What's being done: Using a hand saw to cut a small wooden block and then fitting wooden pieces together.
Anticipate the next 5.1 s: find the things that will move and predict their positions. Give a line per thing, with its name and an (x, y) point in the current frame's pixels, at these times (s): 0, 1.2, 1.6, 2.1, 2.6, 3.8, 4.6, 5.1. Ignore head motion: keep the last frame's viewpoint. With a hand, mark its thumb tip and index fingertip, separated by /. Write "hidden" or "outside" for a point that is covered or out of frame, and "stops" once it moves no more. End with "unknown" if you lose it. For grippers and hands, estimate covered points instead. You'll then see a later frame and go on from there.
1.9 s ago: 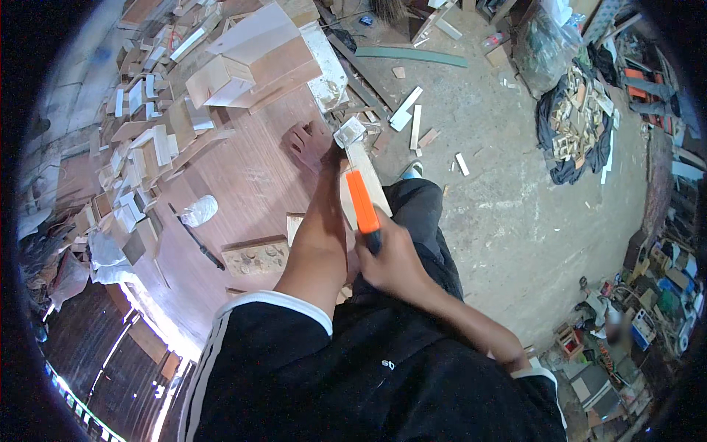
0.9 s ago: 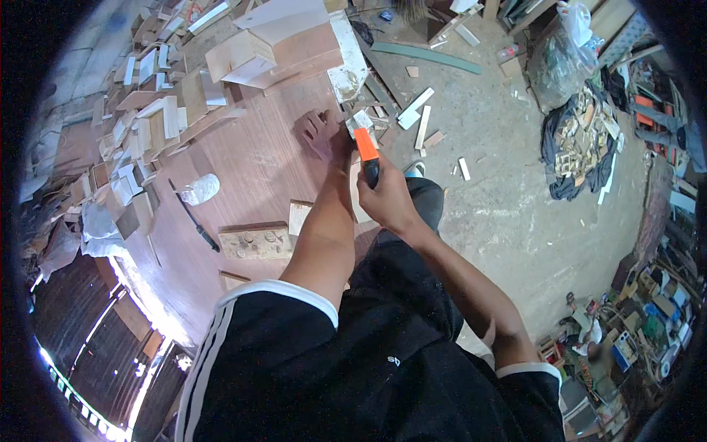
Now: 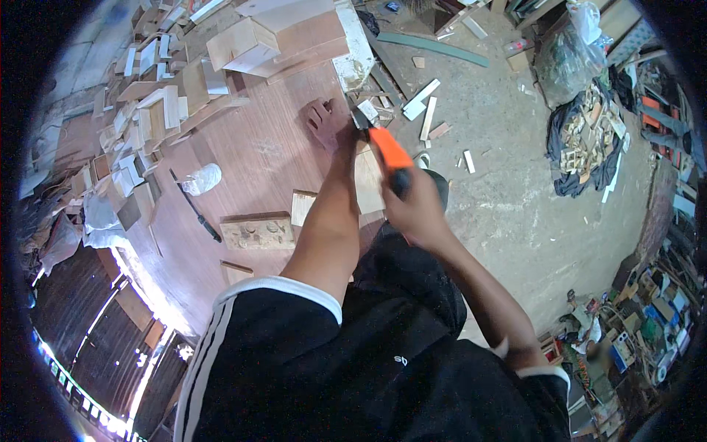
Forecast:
hand saw with orange and black handle: (374, 134) (375, 119) (377, 110) (381, 124) (364, 112) (379, 119) (369, 110) (378, 119)
L-shaped wooden board: (369, 180) (368, 188) (376, 187) (376, 185) (377, 195) (374, 185) (381, 184) (375, 188)
right hand: (389, 179)/(391, 170) (374, 168)/(378, 158) (374, 148)/(379, 143) (389, 143)/(398, 134) (358, 136)/(366, 126) (383, 164)/(385, 153) (367, 131)/(367, 129) (376, 159)/(378, 155)

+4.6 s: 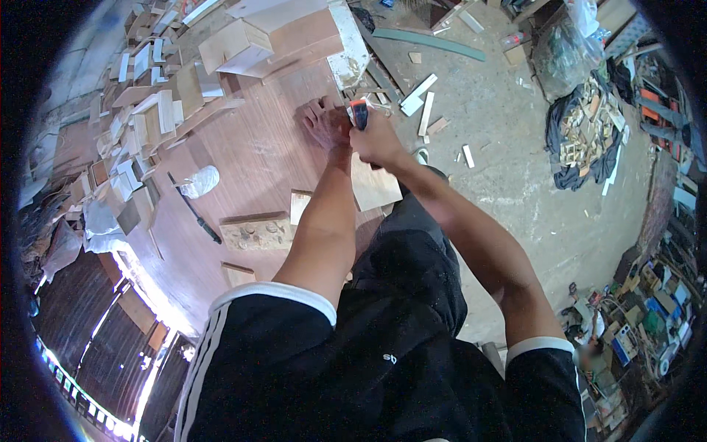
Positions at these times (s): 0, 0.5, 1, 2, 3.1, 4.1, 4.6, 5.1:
hand saw with orange and black handle: (357, 110) (367, 120) (369, 116) (363, 98) (355, 108) (363, 117) (361, 117) (366, 121)
right hand: (356, 132)/(356, 129) (367, 160)/(369, 156) (372, 152)/(375, 149) (365, 110)/(366, 113) (354, 130)/(357, 123) (360, 136)/(360, 130) (362, 127)/(364, 129) (366, 126)/(369, 125)

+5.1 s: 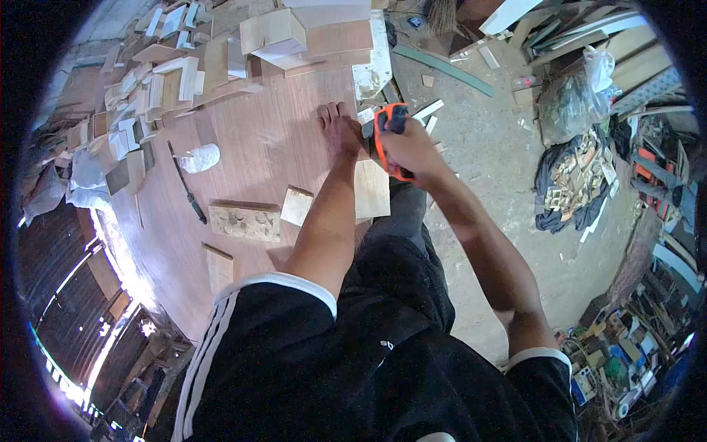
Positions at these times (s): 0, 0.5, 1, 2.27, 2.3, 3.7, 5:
hand saw with orange and black handle: (381, 133) (380, 129) (428, 133) (482, 192) (486, 197) (335, 212) hidden
L-shaped wooden board: (371, 190) (372, 189) (386, 194) (386, 194) (386, 194) (386, 194) (336, 179)
left hand: (354, 121)/(344, 107) (353, 121)/(344, 105) (350, 116)/(343, 104) (333, 108)/(331, 105) (333, 109)/(331, 106) (387, 292)/(387, 287) (339, 187)/(337, 193)
right hand: (381, 138)/(383, 138) (374, 148)/(378, 146) (410, 149)/(413, 144) (495, 234)/(497, 232) (502, 239)/(503, 236) (403, 212)/(400, 209) (359, 186)/(355, 176)

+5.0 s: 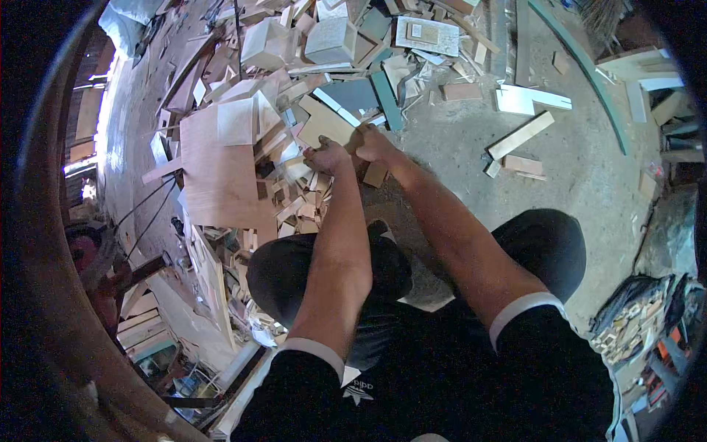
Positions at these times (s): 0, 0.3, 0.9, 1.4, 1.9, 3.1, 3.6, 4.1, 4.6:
L-shaped wooden board: (328, 125) (316, 147) (379, 138) hidden hidden hidden hidden hidden hidden
left hand: (324, 139)/(315, 148) (315, 158)/(309, 159) (406, 148)/(414, 158) unknown
right hand: (354, 150)/(359, 133) (340, 163)/(349, 153) (392, 205)/(402, 195) unknown

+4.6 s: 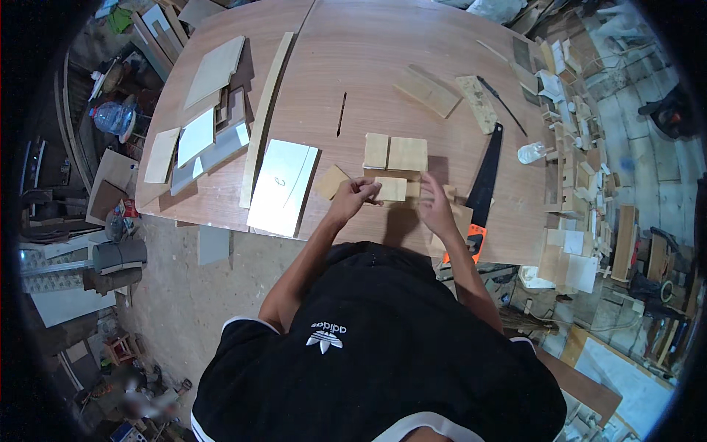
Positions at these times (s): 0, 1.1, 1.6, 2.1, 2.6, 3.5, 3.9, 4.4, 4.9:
small rectangular wooden piece: (390, 189) (377, 163) (380, 166) (382, 167) (369, 160) (374, 164) stops
left hand: (377, 187)/(380, 187) (359, 176)/(360, 167) (366, 170)/(364, 175) (374, 181)/(372, 165) (364, 169)/(363, 167) (367, 170)/(369, 159) (348, 161)/(351, 158) (364, 171)/(360, 166) (364, 170)/(360, 168)
right hand: (418, 201)/(417, 174) (387, 171)/(390, 165) (386, 174)/(390, 165) (387, 168)/(387, 158) (393, 172)/(386, 167) (386, 172)/(386, 168) stops

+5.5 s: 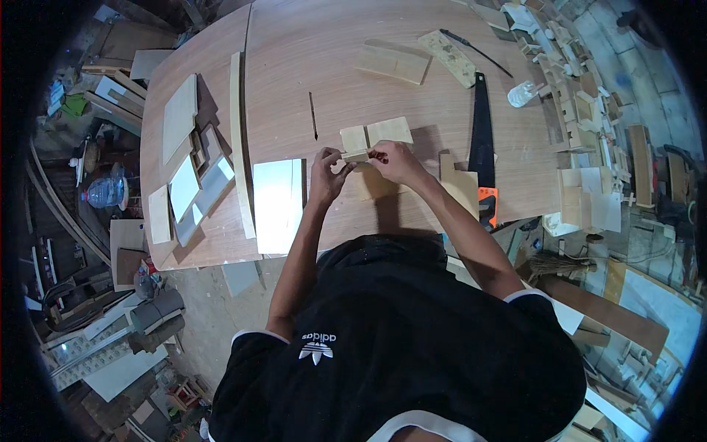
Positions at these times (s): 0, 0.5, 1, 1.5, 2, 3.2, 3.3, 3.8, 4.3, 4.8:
hand saw with orange and black handle: (482, 149) (482, 149) (480, 150) (484, 150) (502, 153) stops
small rectangular wooden piece: (356, 156) (353, 156) (347, 158) (345, 157) (348, 156) (342, 162) (344, 163) (346, 161) (353, 160) (355, 160)
small square wooden piece: hidden hidden hidden hidden (486, 156) hidden hidden (455, 159) (449, 157) (408, 150)
right hand: (371, 160)/(369, 154) (373, 160)/(370, 149) (487, 200)/(495, 192) (491, 207)/(500, 197) (521, 201)/(526, 193) (472, 169)/(483, 148) (466, 173)/(482, 154) (433, 181)/(441, 165) (448, 155)/(445, 150) (406, 151)/(410, 140)

